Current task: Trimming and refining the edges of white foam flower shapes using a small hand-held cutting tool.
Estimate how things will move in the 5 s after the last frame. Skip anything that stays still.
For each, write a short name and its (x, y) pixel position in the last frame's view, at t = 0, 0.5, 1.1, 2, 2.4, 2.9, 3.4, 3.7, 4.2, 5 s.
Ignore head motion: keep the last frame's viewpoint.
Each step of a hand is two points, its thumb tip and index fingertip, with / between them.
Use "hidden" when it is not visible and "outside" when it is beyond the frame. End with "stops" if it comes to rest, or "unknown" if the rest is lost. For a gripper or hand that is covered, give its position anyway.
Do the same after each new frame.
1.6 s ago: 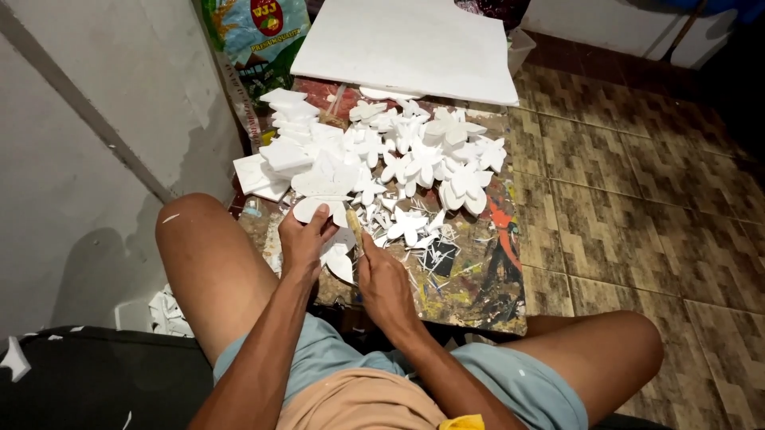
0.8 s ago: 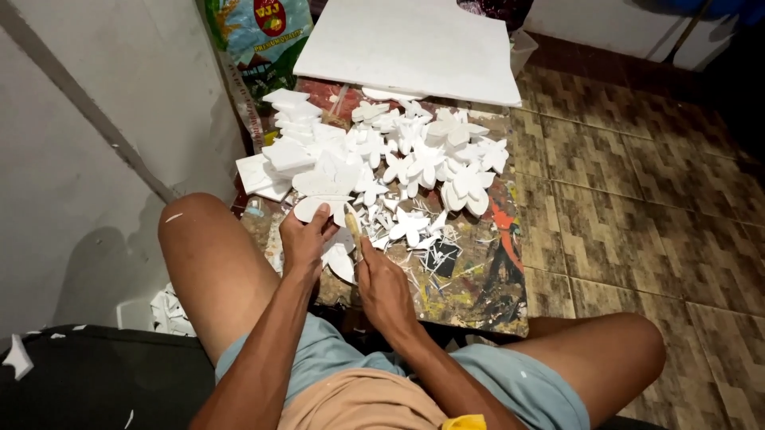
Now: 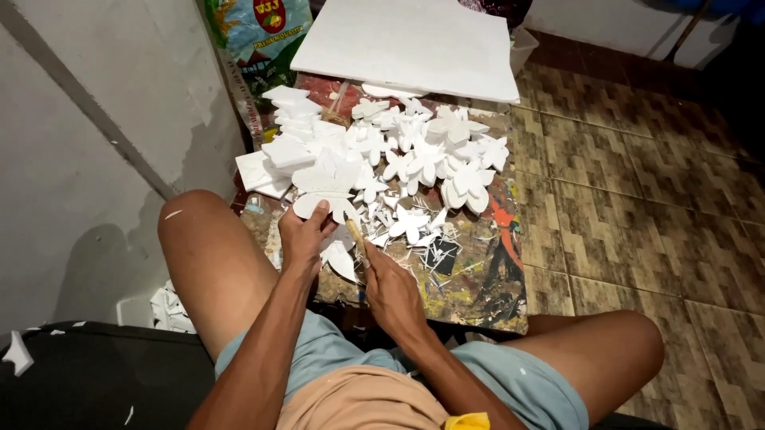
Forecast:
white foam flower cutout: (325, 191) (326, 189) (332, 195) (333, 196) (342, 196) (350, 199) (336, 188) (343, 192) (351, 197) (339, 189)
small yellowish craft knife: (356, 235) (380, 228) (370, 209) (370, 206) (378, 205) (389, 198) (411, 218) (400, 216) (399, 216) (372, 223)
left hand: (321, 200)/(316, 200) (322, 198)/(315, 198) (332, 206)/(322, 207) (332, 208)/(322, 210) (348, 213)/(337, 212) (353, 216)/(341, 216) (341, 211)/(335, 213) (350, 216)/(343, 216) (348, 212)/(343, 211) (334, 204)/(331, 207)
right hand: (367, 270)/(362, 242) (389, 255)/(383, 233) (363, 235)/(365, 235) (358, 235)/(366, 226) (360, 232)/(364, 232) (376, 223)/(373, 231) (410, 223)/(406, 230) (370, 233)/(377, 230) (369, 239)/(378, 232) (378, 252)/(380, 231)

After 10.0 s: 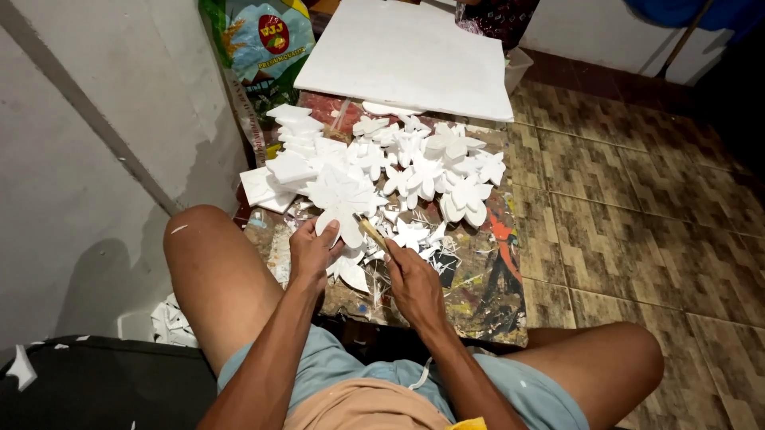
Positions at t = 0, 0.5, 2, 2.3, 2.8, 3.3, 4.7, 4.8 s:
small yellowish craft knife: (374, 235) (374, 231) (366, 250) (374, 242) (359, 230) (360, 234) (361, 243) (361, 244)
right hand: (389, 260)/(387, 242) (392, 261)/(385, 239) (375, 280)/(374, 259) (382, 274)/(382, 252) (378, 264)/(369, 241) (377, 266)/(369, 241) (371, 279)/(369, 253) (370, 280)/(367, 255)

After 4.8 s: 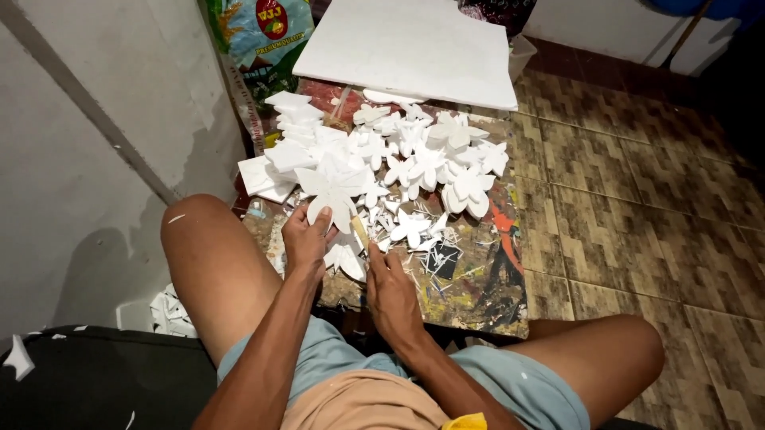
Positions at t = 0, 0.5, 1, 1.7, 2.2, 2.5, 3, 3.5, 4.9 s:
small yellowish craft knife: (361, 233) (382, 230) (378, 209) (387, 236) (356, 234) (354, 235) (351, 240) (359, 249) (356, 232)
left hand: (325, 207)/(320, 206) (319, 206)/(314, 205) (343, 216)/(337, 214) (328, 207)/(325, 209) stops
right hand: (370, 270)/(367, 244) (390, 265)/(390, 239) (363, 234)/(375, 221) (388, 260)/(385, 248) (365, 273)/(364, 244) (362, 271)/(363, 245) (360, 275)/(358, 248) (373, 282)/(368, 259) (365, 267)/(365, 243)

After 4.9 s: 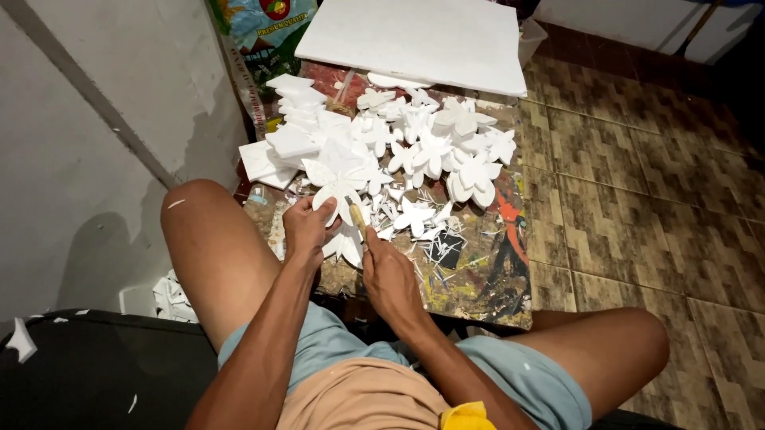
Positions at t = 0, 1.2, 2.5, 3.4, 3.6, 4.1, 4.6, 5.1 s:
small yellowish craft knife: (357, 219) (356, 222) (367, 234) (374, 238) (386, 221) (412, 209) (384, 224) (369, 228)
right hand: (366, 254)/(366, 230) (366, 256)/(365, 233) (389, 270)/(378, 244) (398, 260)/(384, 246) (400, 249)/(392, 231) (412, 236)/(409, 228) (392, 257)/(389, 225) (382, 261)/(376, 234)

